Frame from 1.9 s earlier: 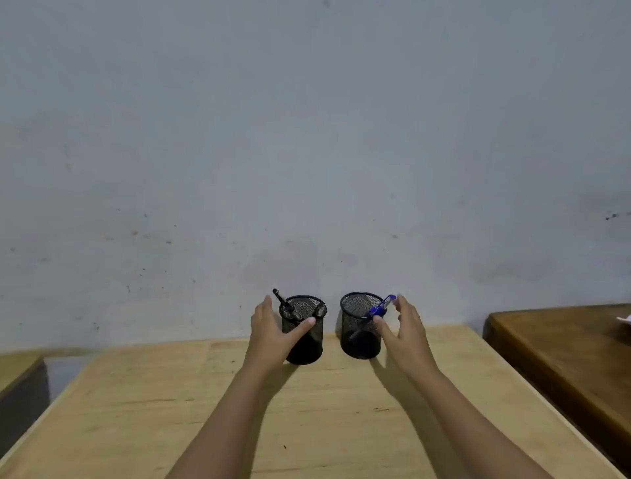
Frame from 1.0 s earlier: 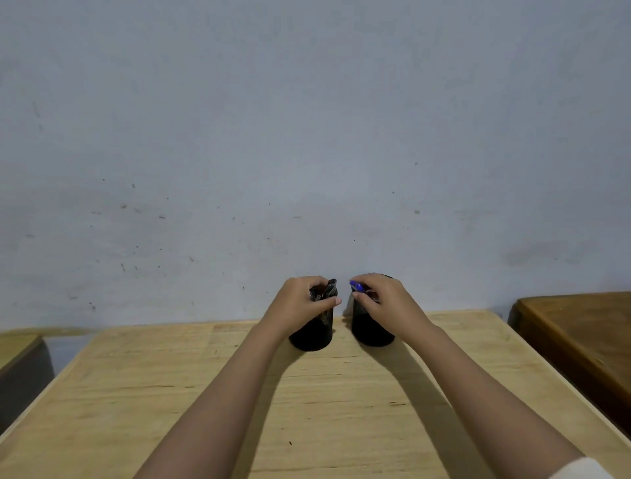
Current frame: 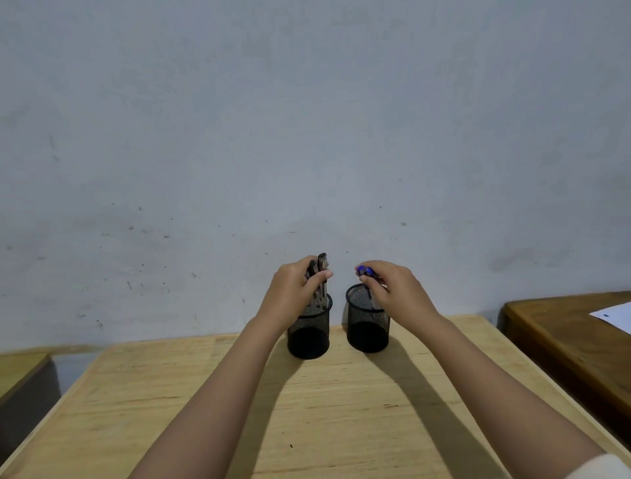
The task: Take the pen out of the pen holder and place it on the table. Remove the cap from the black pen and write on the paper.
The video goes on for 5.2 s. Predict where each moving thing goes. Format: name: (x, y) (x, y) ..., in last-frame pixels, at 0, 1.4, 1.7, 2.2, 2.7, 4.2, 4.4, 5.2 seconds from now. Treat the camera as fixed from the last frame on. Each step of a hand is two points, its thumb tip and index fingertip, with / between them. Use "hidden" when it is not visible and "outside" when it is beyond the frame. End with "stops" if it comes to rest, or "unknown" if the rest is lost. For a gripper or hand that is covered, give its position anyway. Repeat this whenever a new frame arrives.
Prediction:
black gel pen: (319, 279) (304, 384) (302, 387) (278, 382) (271, 380) (382, 359) (373, 381) (356, 404)
black gel pen: (319, 279) (304, 386) (299, 397) stops
black gel pen: (319, 279) (302, 383) (285, 379) stops
black gel pen: (319, 279) (306, 383) (292, 386) stops
pair of blue gel pens: (372, 281) (416, 385) (412, 388) (419, 388) stops
clear pen cap with black clip: hidden hidden hidden hidden hidden (216, 428) (233, 442) (228, 442)
left hand: (329, 270)/(326, 269) (350, 409)/(340, 376) (327, 412)/(308, 360) (247, 435)/(224, 391) (247, 434)/(224, 391) (220, 435)/(221, 435) (237, 445)/(238, 438) outside
right hand: (363, 276)/(356, 271) (377, 391)/(375, 363) (358, 390)/(353, 360) (290, 385)/(284, 379) (283, 385)/(283, 380) (342, 377)/(352, 370) (326, 393)/(341, 390) (304, 423)/(311, 416)

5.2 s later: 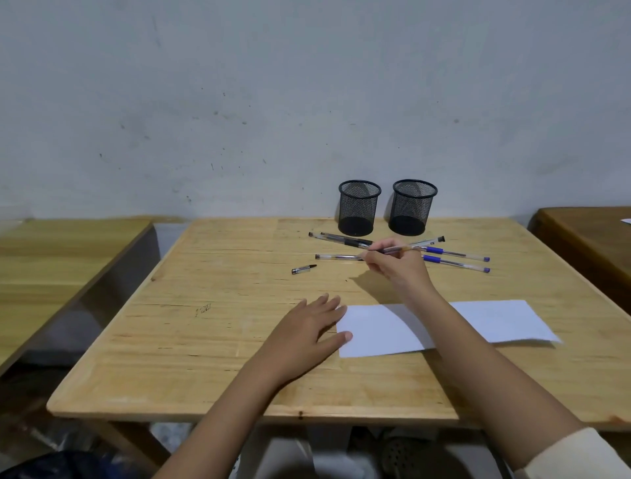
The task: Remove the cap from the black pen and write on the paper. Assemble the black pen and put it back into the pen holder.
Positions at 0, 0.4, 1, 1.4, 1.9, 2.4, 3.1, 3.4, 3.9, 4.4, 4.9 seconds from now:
black gel pen: (402, 247) (387, 260) (375, 264) (370, 265) (371, 266) (372, 264) (384, 264) (390, 249) (413, 247) (403, 243) (399, 231)
clear pen cap with black clip: (304, 269) (304, 269) (304, 269) (304, 269) (304, 269) (304, 269) (304, 269) (304, 269) (304, 265) (340, 247) (356, 232)
left hand: (349, 330)/(349, 298) (355, 313)/(350, 284) (353, 313)/(342, 292) (353, 313)/(342, 290) (352, 313)/(342, 291) (353, 314)/(341, 290) (352, 312)/(343, 289) (351, 312)/(341, 287) (309, 266)/(309, 263) (348, 258)/(348, 242) (355, 239)/(355, 228)
right hand: (362, 255)/(368, 250) (351, 265)/(364, 260) (344, 282)/(360, 275) (341, 282)/(357, 277) (343, 282)/(359, 277) (343, 282)/(357, 276) (350, 270)/(363, 268) (369, 249)/(364, 243) (392, 245)/(385, 242) (382, 241)/(374, 239) (379, 233)/(372, 225)

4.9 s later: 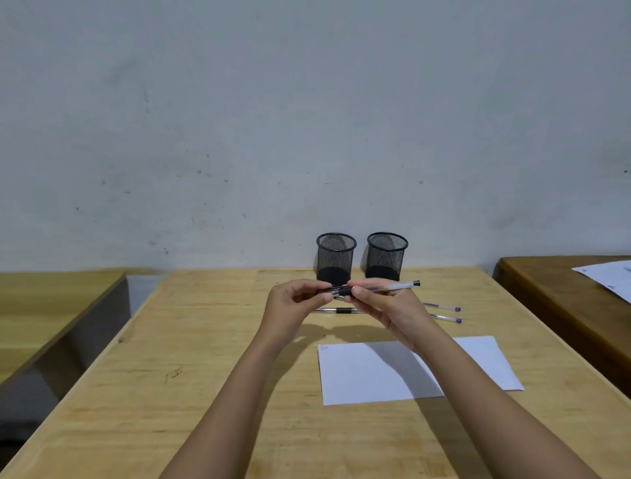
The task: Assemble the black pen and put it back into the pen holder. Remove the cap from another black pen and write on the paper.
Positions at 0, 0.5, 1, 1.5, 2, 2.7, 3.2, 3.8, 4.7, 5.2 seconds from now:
black gel pen: (373, 288) (342, 258) (364, 219) (339, 234) (337, 255) stops
black gel pen: (330, 310) (330, 310) (330, 310) (330, 310) (330, 310) (317, 276) (354, 279) (352, 284) (357, 281) (358, 273)
clear pen cap with black clip: (332, 291) (328, 232) (377, 203) (344, 224) (344, 233) (343, 245) stops
clear pen cap with black clip: hidden (359, 310) (359, 310) (359, 310) (359, 310) (335, 297) (313, 287) (313, 295) (320, 295) (318, 282)
left hand: (331, 297)/(331, 286) (330, 234)/(330, 218) (331, 249)/(315, 236) (330, 250)/(330, 238) (317, 258)/(307, 248) (286, 315)/(278, 304) (308, 285)/(317, 284) (306, 293)/(315, 290) (315, 295)/(323, 296) (317, 283)/(321, 286)
right hand: (354, 292)/(347, 284) (350, 287)/(348, 273) (349, 226)/(348, 227) (331, 237)/(331, 239) (342, 238)/(337, 233) (325, 291)/(318, 281) (326, 289)/(330, 279) (326, 296)/(326, 285) (332, 292)/(332, 286) (333, 283)/(334, 275)

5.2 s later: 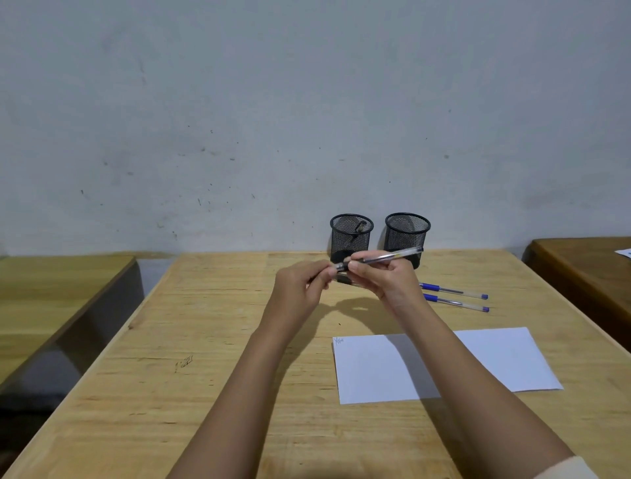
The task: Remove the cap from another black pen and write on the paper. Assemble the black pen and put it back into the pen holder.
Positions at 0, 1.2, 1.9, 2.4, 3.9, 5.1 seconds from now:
black gel pen: (378, 259) (411, 289) (390, 307) (389, 319) (390, 317) (398, 293)
clear pen cap with black clip: (333, 269) (303, 310) (301, 315) stops
left hand: (332, 269)/(337, 272) (302, 309)/(302, 304) (337, 348)/(334, 321) (346, 360)/(341, 327) (345, 360)/(342, 325) (338, 342)/(335, 311)
right hand: (350, 269)/(351, 261) (371, 286)/(375, 285) (353, 309)/(357, 304) (354, 325)/(368, 325) (356, 330)/(374, 330) (368, 295)/(369, 288)

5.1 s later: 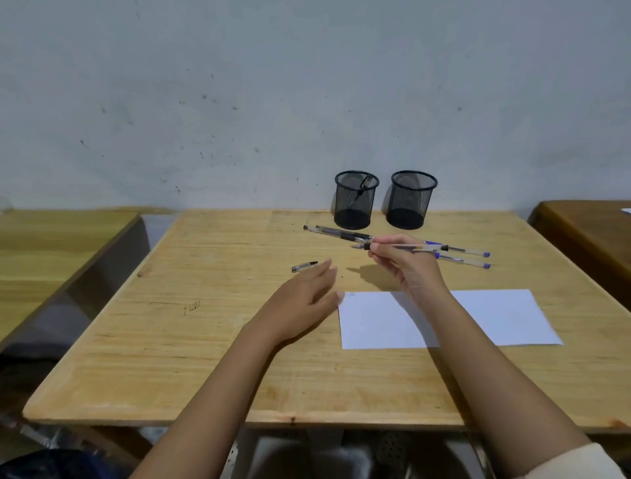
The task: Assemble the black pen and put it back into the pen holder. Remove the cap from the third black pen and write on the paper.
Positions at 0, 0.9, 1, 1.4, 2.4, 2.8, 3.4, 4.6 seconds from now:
black gel pen: (400, 247) (387, 242) (383, 242) (381, 234) (350, 211) (426, 155) (376, 176) (366, 189)
clear pen cap with black clip: (304, 266) (335, 247) (337, 246) (335, 232) (344, 171) (458, 133) (381, 161) (377, 178)
left hand: (340, 292)/(338, 265) (338, 256)/(339, 240) (341, 253)/(340, 237) (341, 239)/(339, 230) (347, 169)/(344, 151) (347, 177)/(334, 170) (362, 193)/(353, 176) (311, 257)/(291, 236)
right hand: (371, 247)/(372, 242) (367, 242)/(363, 239) (365, 242)/(361, 238) (363, 236)/(361, 228) (352, 242)/(356, 233) (395, 166)/(405, 161) (367, 168)/(368, 175) (347, 236)/(344, 230)

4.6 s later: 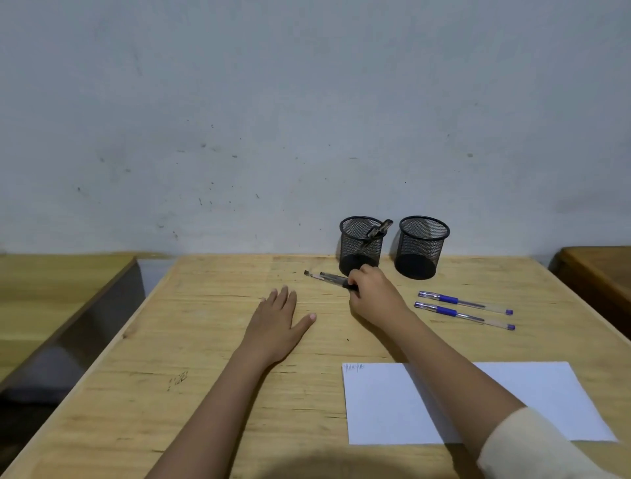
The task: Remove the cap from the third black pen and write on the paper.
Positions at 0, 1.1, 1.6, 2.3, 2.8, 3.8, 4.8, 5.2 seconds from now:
black gel pen: (338, 281) (380, 285) (390, 283) (426, 296) (417, 300) (412, 343) stops
clear pen cap with black clip: hidden (336, 287) (341, 290) (305, 313) (317, 316) (317, 327) stops
left hand: (313, 313)/(292, 286) (331, 291)/(335, 281) (341, 293)/(349, 288) (307, 314)/(308, 311) (315, 312)/(309, 299) (360, 390)/(359, 348) stops
right hand: (353, 288)/(350, 280) (352, 290)/(359, 285) (358, 294)/(361, 284) (384, 299)/(396, 295) (374, 307)/(381, 298) (372, 354)/(393, 355) stops

